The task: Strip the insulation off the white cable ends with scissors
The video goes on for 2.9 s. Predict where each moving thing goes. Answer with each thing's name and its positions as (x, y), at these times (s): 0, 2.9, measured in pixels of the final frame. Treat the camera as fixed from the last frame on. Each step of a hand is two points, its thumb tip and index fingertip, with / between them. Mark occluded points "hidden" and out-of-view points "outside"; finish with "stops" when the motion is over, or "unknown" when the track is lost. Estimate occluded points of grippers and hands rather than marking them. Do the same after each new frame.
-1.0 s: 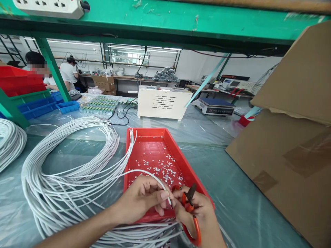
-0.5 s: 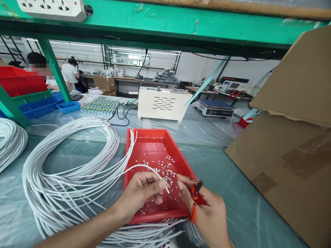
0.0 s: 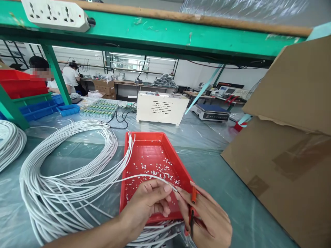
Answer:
single white cable: (138, 176) (128, 163)
left hand: (172, 185)/(171, 194) (152, 183)/(145, 190)

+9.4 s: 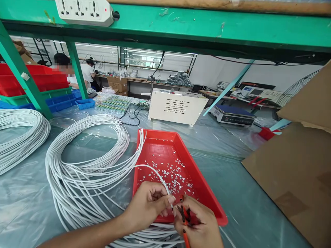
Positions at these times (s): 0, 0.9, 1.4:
orange-handled scissors: (185, 223) (201, 214) (199, 226)
left hand: (180, 199)/(172, 210) (175, 190)/(173, 201) (178, 193)/(182, 199)
right hand: (182, 221)/(182, 226) (188, 202)/(183, 198) (191, 213)/(184, 214)

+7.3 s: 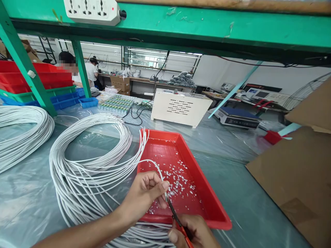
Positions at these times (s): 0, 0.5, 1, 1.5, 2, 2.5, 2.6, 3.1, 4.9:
orange-handled scissors: hidden hidden (197, 219) (195, 214) (201, 217) (197, 207) (195, 207) (197, 208) hidden
single white cable: (143, 161) (144, 161) (145, 161) (145, 164) (144, 163) (141, 167) (141, 167) (141, 167) hidden
left hand: (174, 184)/(164, 193) (173, 184)/(165, 196) (174, 186)/(171, 197) (176, 190)/(175, 206) (170, 194)/(177, 191) (170, 204)/(180, 203) (171, 205)/(180, 204) (171, 205)/(182, 206) unknown

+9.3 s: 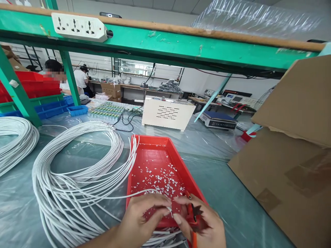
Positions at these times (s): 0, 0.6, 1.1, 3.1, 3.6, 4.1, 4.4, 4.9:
orange-handled scissors: (194, 219) (197, 217) (209, 207) (217, 191) (211, 192) (208, 192) (205, 192) (194, 200)
single white cable: (133, 195) (131, 197) (128, 195) (131, 191) (131, 191) (131, 191) (132, 182) (132, 190)
left hand: (169, 213)/(175, 208) (173, 215)/(182, 221) (172, 206)/(177, 212) unknown
right hand: (176, 210)/(176, 204) (181, 215)/(180, 214) (189, 202)/(185, 203) (206, 182)/(210, 196) (199, 183)/(206, 196) (197, 182)/(202, 195) (194, 183)/(198, 194) (183, 191)/(191, 202)

